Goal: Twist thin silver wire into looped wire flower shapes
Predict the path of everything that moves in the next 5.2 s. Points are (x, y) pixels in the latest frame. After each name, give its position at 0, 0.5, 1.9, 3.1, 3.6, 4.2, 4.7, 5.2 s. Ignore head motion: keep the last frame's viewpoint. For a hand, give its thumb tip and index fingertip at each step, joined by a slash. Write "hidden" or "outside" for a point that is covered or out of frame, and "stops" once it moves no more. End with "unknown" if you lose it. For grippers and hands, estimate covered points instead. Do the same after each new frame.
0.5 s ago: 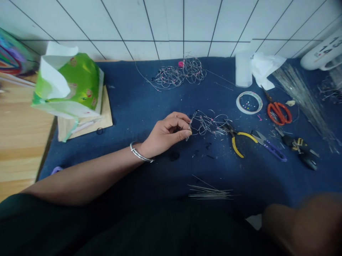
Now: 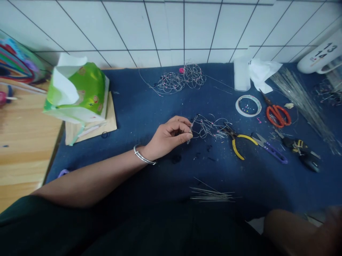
left hand: (192, 137)/(191, 135) (192, 136)/(193, 134) (191, 136)/(192, 136) (191, 146)/(195, 142) (191, 146)/(195, 143) unknown

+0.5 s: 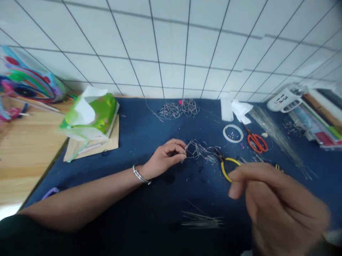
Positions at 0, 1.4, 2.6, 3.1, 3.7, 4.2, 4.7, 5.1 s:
left hand: (185, 157)/(186, 156) (184, 157)/(186, 157) (184, 166)/(188, 163) (184, 166)/(188, 163) unknown
right hand: (245, 182)/(239, 173) (213, 152)/(208, 147) (215, 154)/(208, 153) (216, 154)/(208, 153) (218, 154)/(210, 152) (217, 153)/(211, 153) (218, 151)/(216, 151) (217, 150)/(217, 148)

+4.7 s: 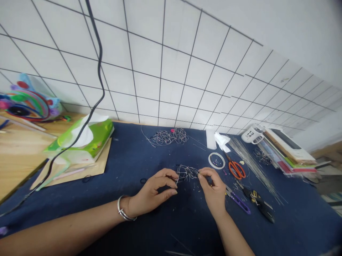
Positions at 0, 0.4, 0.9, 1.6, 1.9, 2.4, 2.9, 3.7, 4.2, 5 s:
left hand: (174, 191)/(177, 188) (174, 190)/(177, 188) (174, 189)/(177, 187) (175, 185)/(176, 186) (175, 185)/(176, 185) (175, 183)/(175, 184) stops
right hand: (203, 176)/(201, 176) (202, 175)/(202, 173) (202, 175)/(203, 169) (203, 174)/(203, 169) (204, 174)/(202, 170) (205, 174)/(201, 171) (203, 176)/(198, 170) (202, 180)/(193, 178) (204, 179)/(195, 178) (201, 176)/(199, 174)

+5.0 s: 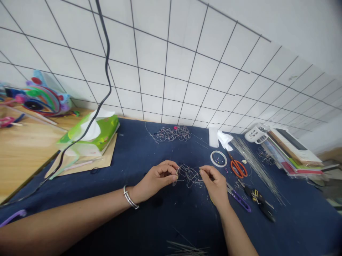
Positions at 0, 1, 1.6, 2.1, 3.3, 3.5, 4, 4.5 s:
looped silver wire flower piece: (189, 176) (189, 181) (188, 183) (187, 183) (186, 183) (186, 184) (187, 184) (187, 181)
right hand: (203, 172)/(201, 171) (205, 170)/(202, 169) (204, 170)/(202, 170) (203, 170)/(200, 170) (196, 181)/(199, 167) (197, 181)/(199, 165) (199, 178)/(201, 165) (200, 181)/(200, 167)

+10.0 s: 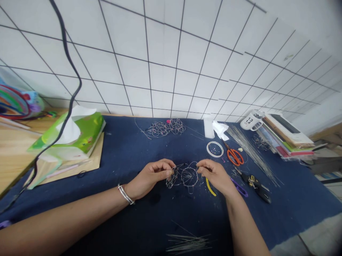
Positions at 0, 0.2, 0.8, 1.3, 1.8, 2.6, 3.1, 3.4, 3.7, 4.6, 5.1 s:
looped silver wire flower piece: (183, 176) (184, 176) (188, 174) (190, 170) stops
right hand: (202, 169)/(198, 166) (202, 169)/(198, 166) (208, 166)/(205, 166) (211, 171)/(209, 172) (208, 173)/(206, 174) (208, 172)/(202, 170) (208, 173)/(201, 169) (208, 173)/(202, 168) (208, 173)/(203, 170) (208, 173)/(203, 170) (207, 172)/(204, 173)

